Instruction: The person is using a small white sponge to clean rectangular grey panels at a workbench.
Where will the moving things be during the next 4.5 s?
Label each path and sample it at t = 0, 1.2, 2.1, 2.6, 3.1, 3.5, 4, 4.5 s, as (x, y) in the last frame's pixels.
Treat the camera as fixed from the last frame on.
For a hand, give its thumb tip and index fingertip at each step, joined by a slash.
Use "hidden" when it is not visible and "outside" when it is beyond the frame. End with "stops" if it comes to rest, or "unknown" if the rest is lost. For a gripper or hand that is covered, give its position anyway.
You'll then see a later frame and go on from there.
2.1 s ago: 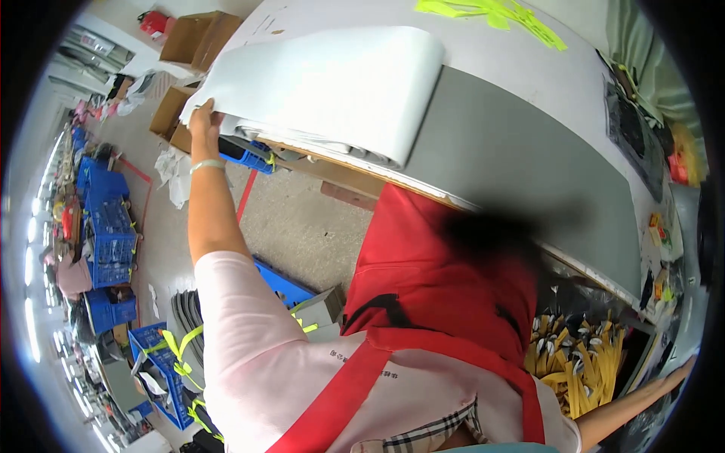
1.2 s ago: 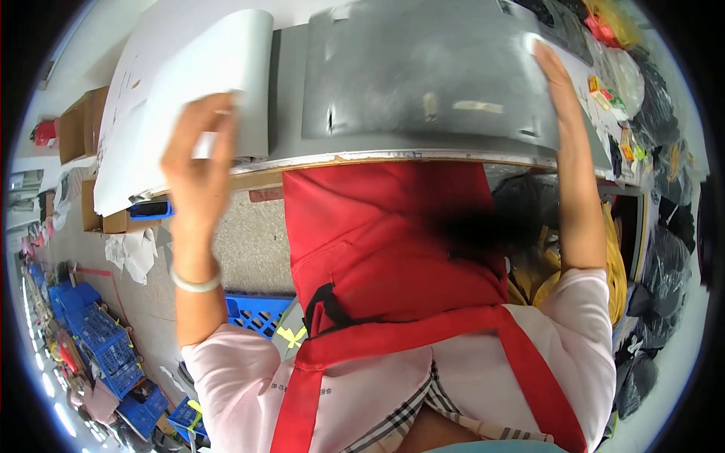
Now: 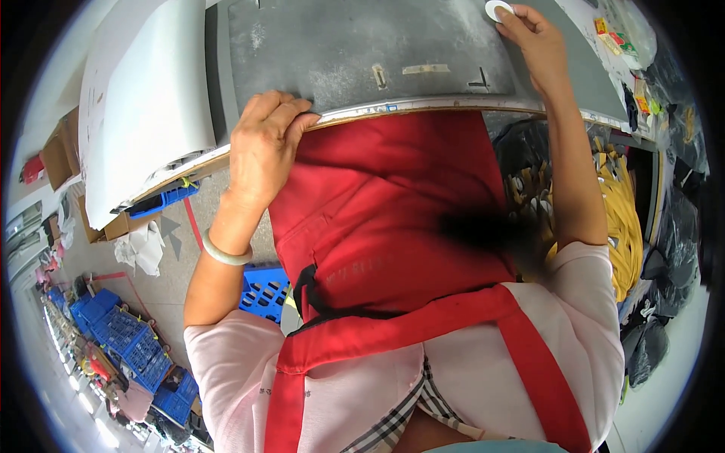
grey slotted template panel: (365, 43) (365, 37) (363, 37) (365, 34) (381, 41) stops
small white round chalk: (497, 10) (491, 22) (481, 46) (487, 48) (485, 71) (476, 80) (492, 80) outside
left hand: (310, 118)/(304, 106) (308, 119)/(302, 108) (311, 116)/(304, 107) (348, 99)/(340, 86) (374, 37)/(376, 28) (374, 35)/(379, 16) (375, 35)/(380, 15) (378, 46)/(381, 24)
right hand: (500, 13)/(499, 20) (494, 26)/(494, 32) (489, 50)/(481, 44) (489, 52)/(481, 44) (491, 74)/(489, 69) (484, 83)/(483, 76) (490, 72)/(489, 61) outside

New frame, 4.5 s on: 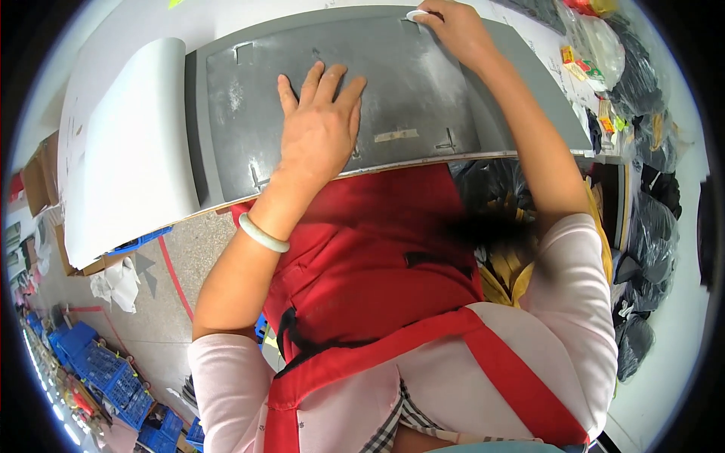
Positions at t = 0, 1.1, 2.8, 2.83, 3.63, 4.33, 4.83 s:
grey slotted template panel: (346, 100) (346, 100) (346, 100) (346, 100) (346, 100) (364, 90) (374, 80)
small white round chalk: (416, 16) (259, 34) (278, 171) (272, 166) (455, 30) (447, 29) hidden
left hand: (356, 103)/(359, 79) (365, 107)/(369, 73) (390, 110)/(375, 68) (390, 110)/(375, 68) (374, 100)/(374, 71) (356, 98)/(364, 75) (362, 162)/(361, 141)
right hand: (416, 13)/(423, 16) (259, 34)/(272, 28) (271, 161)/(275, 151) (269, 162)/(274, 150) (447, 35)/(450, 36) (464, 31)/(455, 27) unknown

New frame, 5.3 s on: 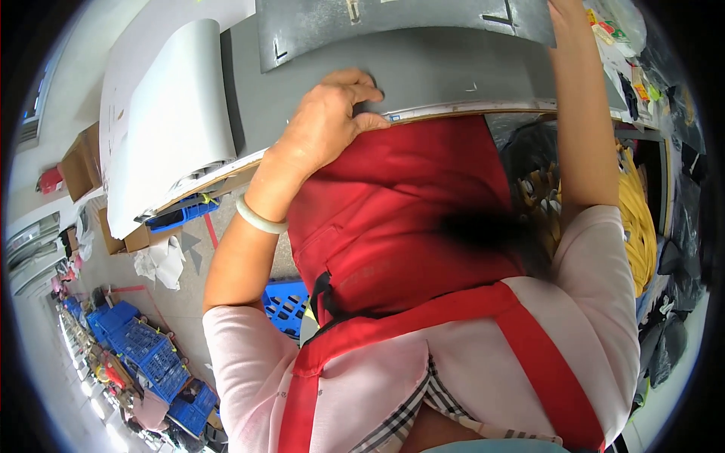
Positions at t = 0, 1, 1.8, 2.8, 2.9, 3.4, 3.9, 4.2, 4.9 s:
grey slotted template panel: (391, 14) (383, 37) (379, 43) outside outside outside outside (391, 36) (375, 55)
small white round chalk: hidden hidden hidden hidden outside outside outside outside (500, 15)
grey fabric sheet with white back: (419, 68) (419, 68) (419, 68) (377, 75) (343, 70) (166, 108) (195, 111) (171, 116) (171, 116)
left hand: (377, 111)/(375, 96) (341, 117)/(341, 106) (334, 117)/(337, 109) (534, 39)/(537, 32) (500, 9)/(502, 3) (71, 161)/(65, 168) (117, 207)/(100, 223) (204, 124)/(201, 107) (314, 135)/(305, 117)

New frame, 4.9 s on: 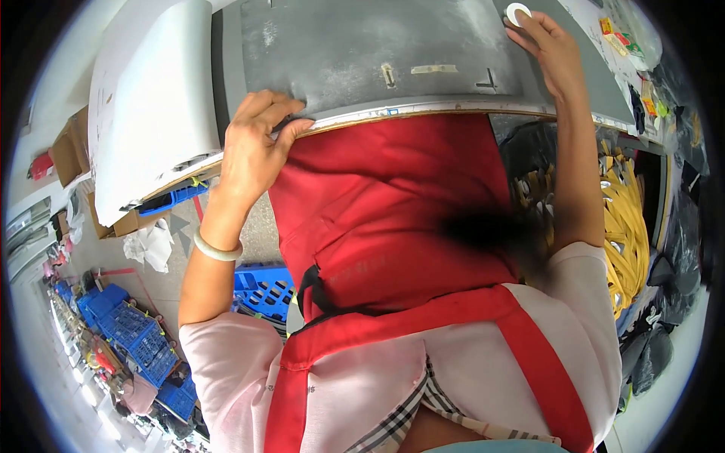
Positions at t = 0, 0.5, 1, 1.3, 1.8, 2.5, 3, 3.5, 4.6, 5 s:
grey slotted template panel: (379, 43) (373, 47) (370, 46) (358, 41) (357, 40) (350, 33) (361, 33) (378, 48) stops
small white round chalk: (517, 14) (513, 15) (515, 20) (501, 20) (500, 21) (495, 19) (502, 22) (489, 78) outside outside
left hand: (308, 125)/(299, 105) (301, 128)/(294, 113) (300, 125)/(292, 116) (299, 127)/(290, 118) (297, 126)/(288, 119) (295, 124)/(287, 119) (349, 62)/(347, 54) (390, 26)/(390, 16) (400, 33)/(398, 12) (396, 34)/(396, 14)
right hand: (524, 16)/(514, 17) (531, 19)/(526, 23) (519, 19)/(516, 24) (508, 13)/(505, 19) (505, 16)/(504, 23) (496, 20)/(491, 19) (501, 23)/(497, 21) (492, 82)/(490, 74) outside outside

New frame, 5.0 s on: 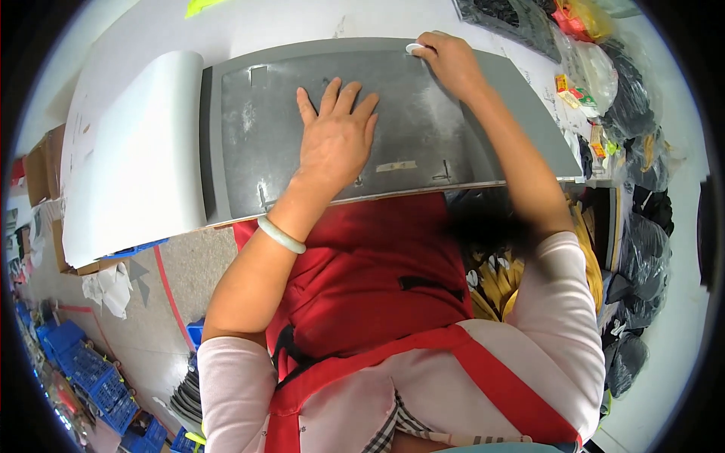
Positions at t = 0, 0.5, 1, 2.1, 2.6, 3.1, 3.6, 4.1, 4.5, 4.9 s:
grey slotted template panel: (342, 122) (342, 122) (342, 122) (342, 122) (342, 122) (342, 122) (342, 122) (342, 122) (355, 103) (351, 81)
small white round chalk: (415, 49) (431, 49) (349, 41) (271, 72) (276, 184) (273, 188) (326, 125) (465, 73) (441, 66) hidden
left hand: (370, 118)/(371, 96) (373, 117)/(374, 95) (376, 118)/(376, 95) (386, 117)/(378, 88) (396, 125)/(387, 87) (384, 117)/(377, 86) (386, 117)/(382, 90) (372, 111)/(372, 91) (384, 129)/(391, 107) (352, 191)/(351, 174)
right hand: (413, 48)/(421, 46) (424, 49)/(429, 46) (348, 42)/(351, 39) (266, 69)/(275, 67) (269, 176)/(279, 170) (274, 183)/(271, 165) (333, 126)/(329, 116) (465, 70)/(465, 70) (453, 63)/(445, 60) (476, 47)/(459, 35)

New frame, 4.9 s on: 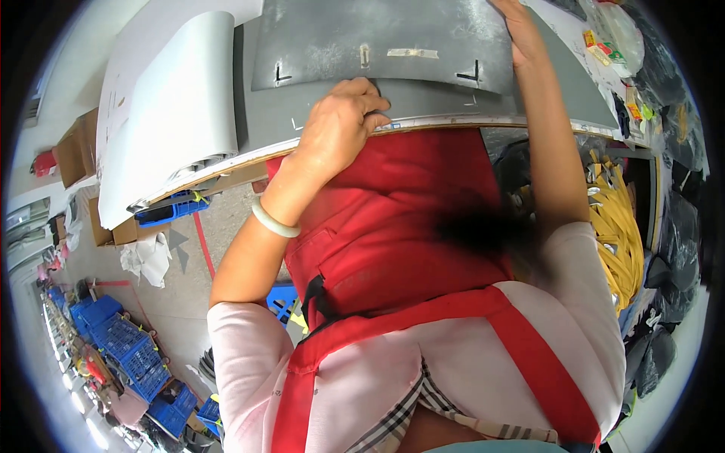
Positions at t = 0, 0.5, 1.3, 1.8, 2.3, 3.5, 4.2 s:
grey slotted template panel: (379, 32) (408, 20) (417, 8) (421, 13) (374, 47) (373, 67) (374, 68)
small white round chalk: hidden hidden (536, 25) (552, 36) (479, 10) (493, 43) (497, 50)
grey fabric sheet with white back: (419, 100) (419, 100) (326, 86) (175, 104) (192, 111) (187, 103) (187, 103)
left hand: (383, 120)/(381, 104) (422, 110)/(444, 97) (453, 10)/outside (76, 168)/(82, 168) (115, 186)/(103, 197) (309, 137)/(300, 123) (308, 136)/(302, 128)
right hand: outside outside (537, 28)/(514, 19) (552, 39)/(525, 28) (483, 7)/(479, 9) (500, 41)/(497, 41) (504, 47)/(504, 50)

